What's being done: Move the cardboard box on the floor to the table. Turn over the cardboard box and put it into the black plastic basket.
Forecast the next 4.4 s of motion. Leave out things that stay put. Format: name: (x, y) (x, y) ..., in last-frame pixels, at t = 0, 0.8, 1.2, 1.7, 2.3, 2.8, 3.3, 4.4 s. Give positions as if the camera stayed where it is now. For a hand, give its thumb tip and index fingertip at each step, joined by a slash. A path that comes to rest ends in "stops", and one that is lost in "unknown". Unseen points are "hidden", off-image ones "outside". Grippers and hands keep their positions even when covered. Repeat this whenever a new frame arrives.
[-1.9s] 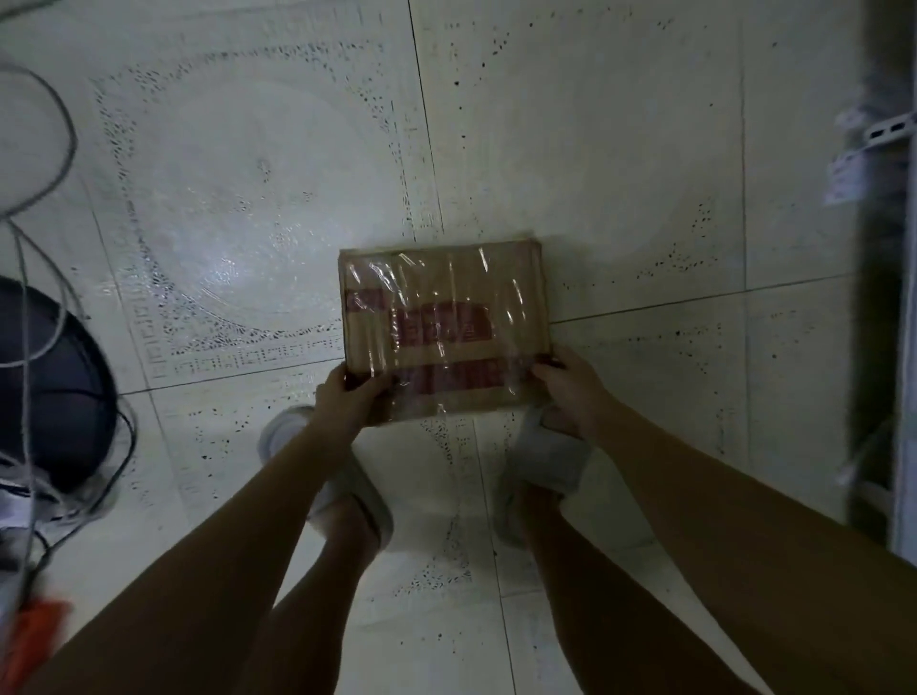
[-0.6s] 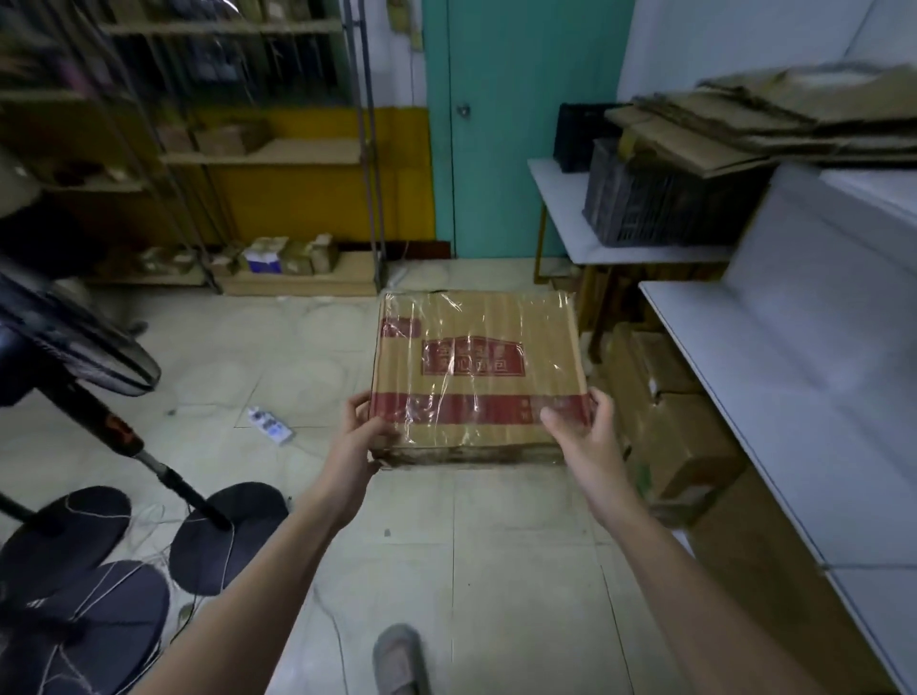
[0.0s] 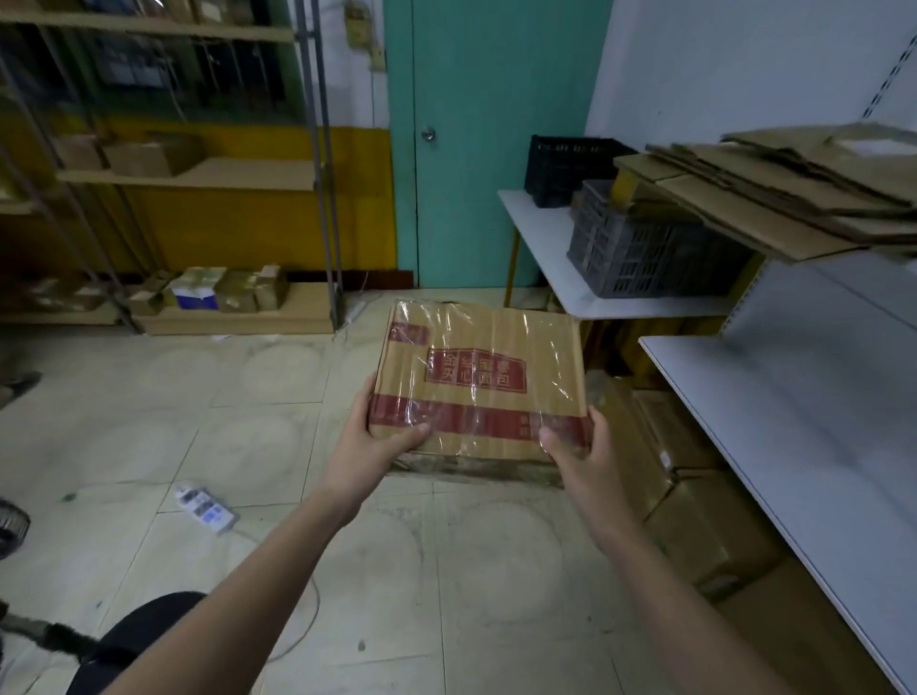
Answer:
taped cardboard box with red stripe: (480, 387) (479, 219) (452, 186) (452, 161) (484, 155) (516, 175) (536, 194) (546, 185)
left hand: (433, 430)/(393, 371) (446, 221)/(425, 205) (424, 183)/(409, 171) (427, 155)/(416, 145) (466, 147)/(456, 143) (497, 173)/(496, 166) (524, 186)/(534, 182) (537, 179)/(549, 183)
right hand: (539, 428)/(579, 398) (518, 223)/(534, 214) (482, 187)/(497, 185) (475, 163)/(489, 162) (504, 160)/(515, 158) (527, 177)/(533, 178) (538, 198)/(551, 209) (557, 192)/(551, 202)

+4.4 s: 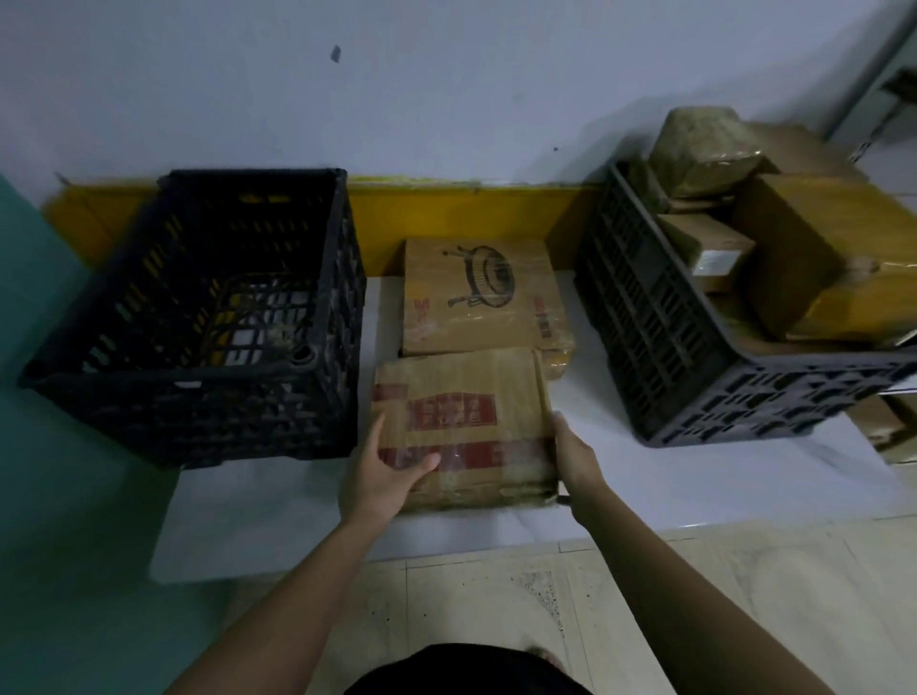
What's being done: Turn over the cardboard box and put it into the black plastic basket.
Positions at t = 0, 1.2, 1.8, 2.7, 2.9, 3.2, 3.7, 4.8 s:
taped cardboard box with red stripe: (464, 428) (537, 237) (531, 174) (507, 277) (507, 300) (532, 279) (517, 220) (394, 165)
left hand: (444, 453)/(385, 411) (602, 243)/(526, 155) (556, 192)/(404, 104) (475, 227)/(460, 108) (498, 212)/(491, 99) (463, 141)/(404, 55) (460, 244)/(452, 207) (232, 175)/(223, 148)
right hand: (556, 414)/(535, 435) (614, 261)/(577, 259) (556, 267)/(571, 178) (593, 257)/(632, 112) (586, 261)/(596, 169) (606, 231)/(615, 218) (623, 214)/(651, 190) (463, 201)/(509, 160)

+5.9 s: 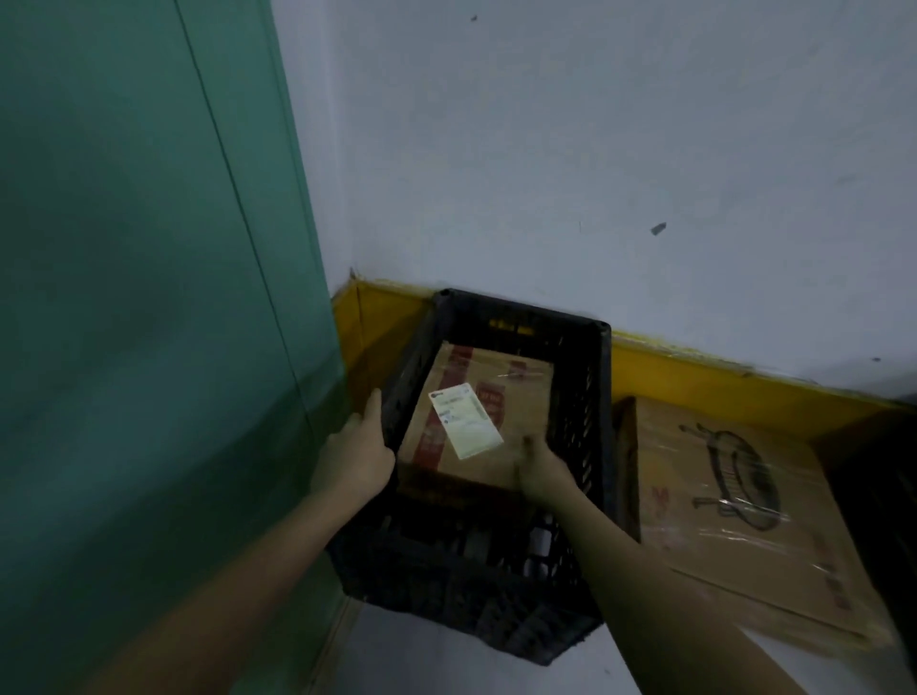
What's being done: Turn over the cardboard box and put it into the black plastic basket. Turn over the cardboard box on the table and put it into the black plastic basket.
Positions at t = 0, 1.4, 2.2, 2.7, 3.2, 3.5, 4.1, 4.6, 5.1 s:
cardboard box with grill drawing: (745, 516) (745, 516) (745, 516) (742, 521) (749, 576) (757, 582) (883, 544) (823, 553) (780, 553)
left hand: (378, 440)/(373, 383) (449, 435)/(438, 407) (741, 473)/(706, 444) (673, 559)/(652, 516) (679, 637)/(645, 571) (684, 666)/(643, 583) outside/(848, 472) outside/(767, 451) (814, 492)/(692, 433)
right hand: (515, 455)/(531, 426) (508, 442)/(513, 447) (842, 533)/(824, 532) (866, 634)/(859, 610) (882, 664)/(865, 666) (908, 668)/(884, 669) outside outside outside/(861, 537)

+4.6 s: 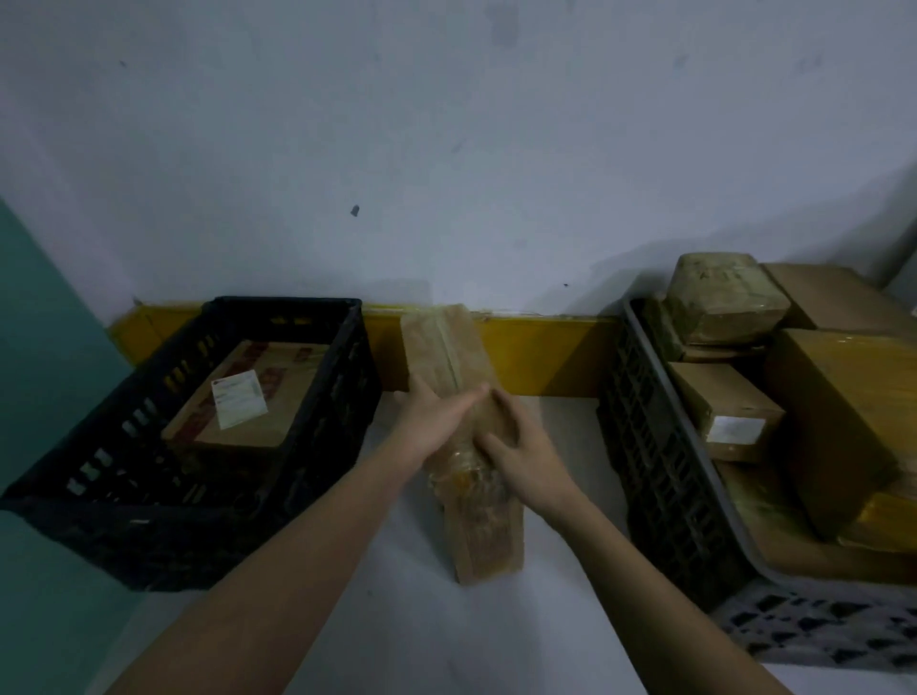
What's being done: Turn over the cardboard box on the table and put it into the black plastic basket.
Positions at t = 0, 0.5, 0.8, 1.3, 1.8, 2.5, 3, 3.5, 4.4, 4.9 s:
cardboard box with grill drawing: (461, 437) (429, 445) (426, 394) (431, 357) (436, 343) (330, 286) (91, 291) (160, 394) (171, 398) (180, 390)
left hand: (486, 383)/(418, 368) (431, 388)/(365, 368) (385, 369)/(344, 339) (329, 337)/(318, 299) (344, 347)/(311, 300) (189, 297)/(182, 265) outside (51, 363)/(70, 369) (94, 369)/(99, 335) (280, 353)/(274, 376)
right hand: (474, 429)/(497, 382) (440, 445)/(438, 410) (484, 438)/(505, 414) (534, 399)/(530, 394) (525, 386)/(541, 377) (438, 345)/(459, 326) (275, 399)/(308, 394) (300, 415)/(317, 410) (290, 420)/(309, 423) (383, 391)/(413, 373)

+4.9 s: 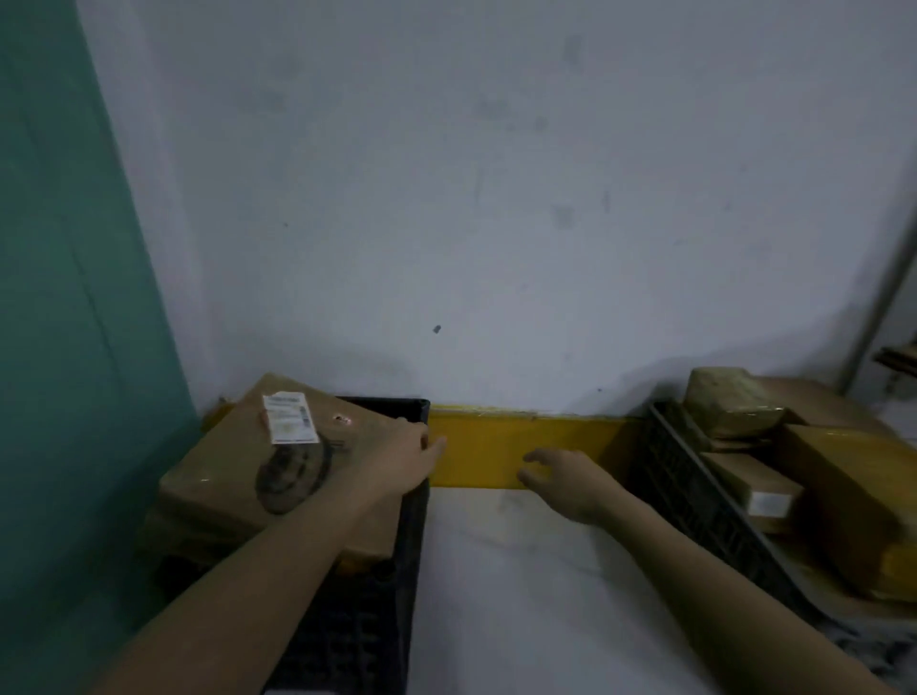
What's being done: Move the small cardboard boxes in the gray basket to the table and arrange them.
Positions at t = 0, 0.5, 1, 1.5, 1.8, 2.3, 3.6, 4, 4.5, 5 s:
small taped box with handwriting: (734, 401) (734, 401) (734, 401) (724, 401) (721, 406) (723, 399) (550, 488) (495, 549) (484, 556) (457, 517)
flat plain brown box: (824, 406) (824, 406) (824, 406) (807, 404) (809, 409) (815, 381) (611, 461) (554, 535) (539, 546) (518, 528)
left hand: (444, 435)/(426, 455) (787, 452)/(739, 445) (793, 404)/(747, 374) (784, 392)/(725, 369) (778, 402)/(695, 372) (771, 406)/(699, 370) (597, 484)/(534, 456) (514, 541)/(476, 521) (527, 576)/(509, 545) (483, 538)/(477, 510)
right hand: (514, 467)/(524, 455) (893, 469)/(868, 479) (869, 428)/(872, 417) (815, 409)/(857, 407) (815, 416)/(854, 427) (857, 383)/(870, 381) (666, 465)/(658, 450) (598, 544)/(596, 528) (560, 579)/(555, 555) (516, 576)/(514, 541)

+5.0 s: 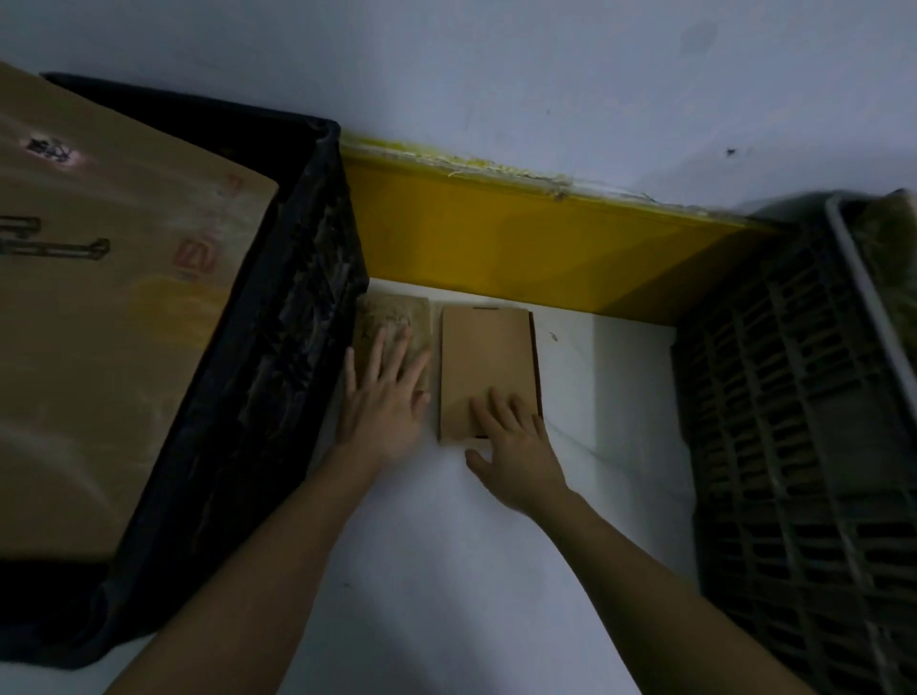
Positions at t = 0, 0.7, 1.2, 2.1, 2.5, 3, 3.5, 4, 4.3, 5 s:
small taped box with handwriting: (393, 344) (387, 306) (392, 310) (392, 310) (392, 310) (392, 310) (392, 310) (392, 310) (392, 310) hidden
flat plain brown box: (487, 373) (465, 341) (483, 346) stops
small brown box with white label: outside outside outside outside outside outside outside outside outside (487, 327)
flat plain brown box: outside outside outside outside outside outside outside outside outside (649, 242)
left hand: (426, 387)/(424, 341) (418, 347)/(417, 294) (539, 348)/(520, 324) outside outside outside outside outside outside (584, 368)/(473, 264)
right hand: (465, 447)/(475, 392) (454, 403)/(464, 357) (570, 388)/(569, 373) outside outside outside outside outside outside outside/(890, 290)

